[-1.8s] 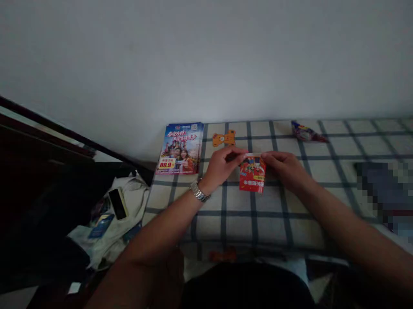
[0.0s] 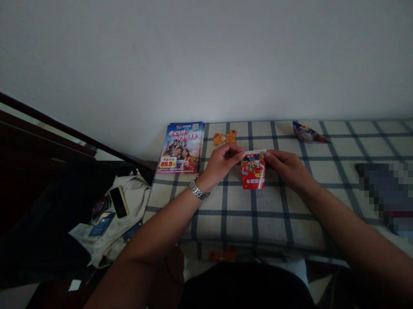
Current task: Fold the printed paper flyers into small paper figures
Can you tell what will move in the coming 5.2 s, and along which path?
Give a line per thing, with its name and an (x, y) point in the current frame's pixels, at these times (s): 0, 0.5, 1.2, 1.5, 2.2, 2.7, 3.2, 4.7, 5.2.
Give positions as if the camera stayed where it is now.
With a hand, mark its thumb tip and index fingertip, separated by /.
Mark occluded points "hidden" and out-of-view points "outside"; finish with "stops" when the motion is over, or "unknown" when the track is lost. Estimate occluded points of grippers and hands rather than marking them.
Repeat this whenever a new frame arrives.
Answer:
red and white folded paper flyer: (254, 170) (255, 171) (256, 175) (254, 176) (254, 173) (257, 169) (251, 166) (253, 167) (253, 189)
left hand: (247, 155)/(243, 154) (248, 155)/(244, 155) (249, 159)/(246, 161) (249, 159)/(247, 161) (248, 158)/(245, 159) (250, 159)/(250, 153) (246, 154)/(246, 149) (243, 153)/(245, 151) (256, 168)/(253, 169)
right hand: (263, 155)/(255, 159) (261, 160)/(255, 163) (259, 162)/(258, 171) (262, 158)/(260, 157) (260, 159)/(259, 160) (262, 156)/(264, 159) (260, 157)/(256, 155) (260, 160)/(256, 163) (255, 177)/(254, 183)

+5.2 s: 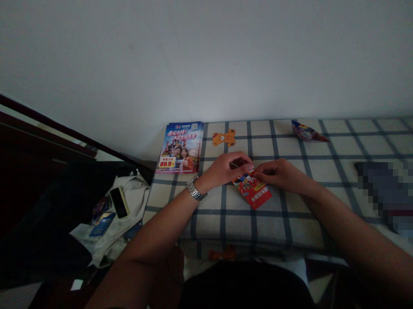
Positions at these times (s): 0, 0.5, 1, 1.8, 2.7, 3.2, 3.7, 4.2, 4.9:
red and white folded paper flyer: (252, 188) (254, 182) (256, 182) (253, 179) (249, 169) (248, 178) stops
left hand: (255, 168)/(252, 168) (253, 162)/(249, 165) (254, 167)/(252, 167) (251, 165)/(250, 166) (250, 159)/(247, 162) (252, 167)/(250, 168) (255, 167)/(251, 170) (252, 166)/(250, 169) (253, 165)/(250, 167)
right hand: (254, 177)/(253, 182) (255, 169)/(252, 177) (255, 169)/(254, 177) (255, 167)/(255, 175) (258, 161)/(255, 166) (257, 164)/(256, 173) (255, 167)/(253, 169) stops

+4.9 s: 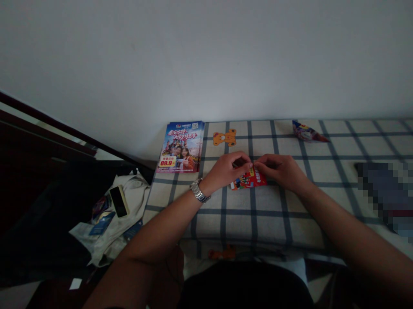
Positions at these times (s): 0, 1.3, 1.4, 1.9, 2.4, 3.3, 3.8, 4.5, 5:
red and white folded paper flyer: (248, 178) (248, 166) (248, 165) (251, 170) stops
left hand: (254, 165)/(250, 167) (243, 154)/(241, 155) (242, 154)/(239, 155) (246, 159)/(251, 153) (245, 154)/(246, 149) (246, 158)/(245, 154) (247, 156)/(245, 154) (246, 155)/(243, 157) (246, 155)/(245, 152)
right hand: (255, 165)/(254, 168) (259, 162)/(258, 163) (258, 163)/(259, 163) (258, 162)/(259, 165) (260, 160)/(260, 164) (259, 161)/(258, 162) (261, 158)/(263, 162) (258, 162)/(259, 163) (260, 159)/(262, 162)

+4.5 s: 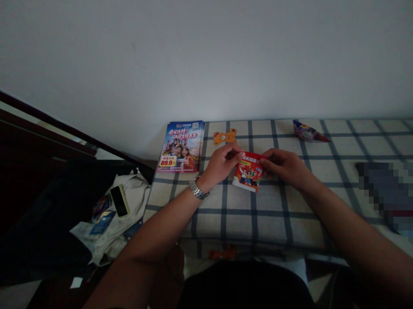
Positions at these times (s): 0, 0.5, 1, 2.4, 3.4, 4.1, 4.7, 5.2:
red and white folded paper flyer: (248, 171) (250, 168) (250, 170) (251, 177) (255, 170) (259, 168) (257, 173) (255, 171)
left hand: (247, 154)/(244, 157) (246, 155)/(246, 152) (246, 157)/(244, 157) (253, 166)/(250, 169) (249, 161)/(248, 163) (251, 160)/(250, 162) (250, 162)/(249, 163) (246, 161)/(249, 160)

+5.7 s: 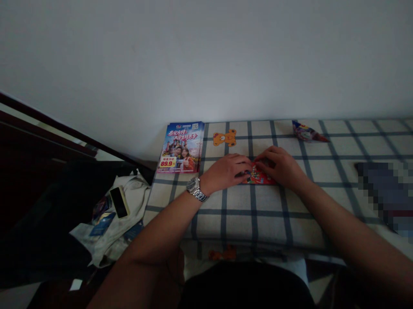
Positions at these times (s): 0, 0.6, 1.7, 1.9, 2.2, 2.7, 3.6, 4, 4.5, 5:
red and white folded paper flyer: (256, 174) (251, 156) (248, 155) (248, 155) (248, 155) (243, 150) (244, 154) (244, 154) (245, 152) (247, 156)
left hand: (251, 176)/(253, 174) (246, 171)/(249, 162) (246, 162)/(249, 155) (242, 160)/(252, 150) (241, 161)/(249, 157) (233, 156)/(228, 151) (244, 166)/(247, 157) (246, 167)/(247, 159) (247, 165)/(247, 159) (252, 174)/(254, 165)
right hand: (257, 163)/(256, 163) (259, 162)/(256, 155) (259, 166)/(264, 164) (257, 167)/(262, 164) (257, 167)/(254, 161) (258, 170)/(257, 162) (260, 172)/(255, 161) (262, 170)/(255, 162) (263, 168)/(256, 161) (264, 159)/(261, 159)

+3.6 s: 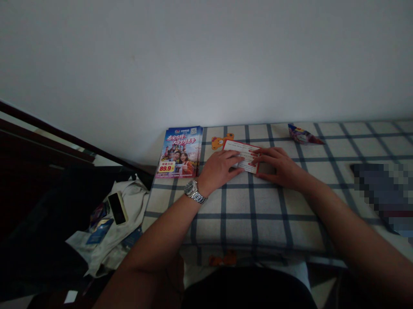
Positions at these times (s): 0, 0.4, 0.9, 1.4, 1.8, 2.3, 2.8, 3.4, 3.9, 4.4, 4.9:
left hand: (243, 170)/(245, 160) (245, 170)/(246, 162) (246, 168)/(246, 162) (251, 177)/(253, 168) (253, 181)/(255, 174) (256, 187)/(257, 176) (250, 183)/(255, 171) (247, 181)/(254, 170) (247, 182)/(255, 171) (247, 181)/(255, 171) (247, 185)/(254, 173)
right hand: (258, 175)/(253, 164) (260, 173)/(254, 165) (261, 170)/(255, 164) (262, 161)/(259, 162) (260, 161)/(261, 162) (258, 161)/(260, 161) (259, 164)/(255, 160) (259, 171)/(250, 165) (259, 171)/(249, 163) (259, 171)/(249, 163) (261, 174)/(252, 168)

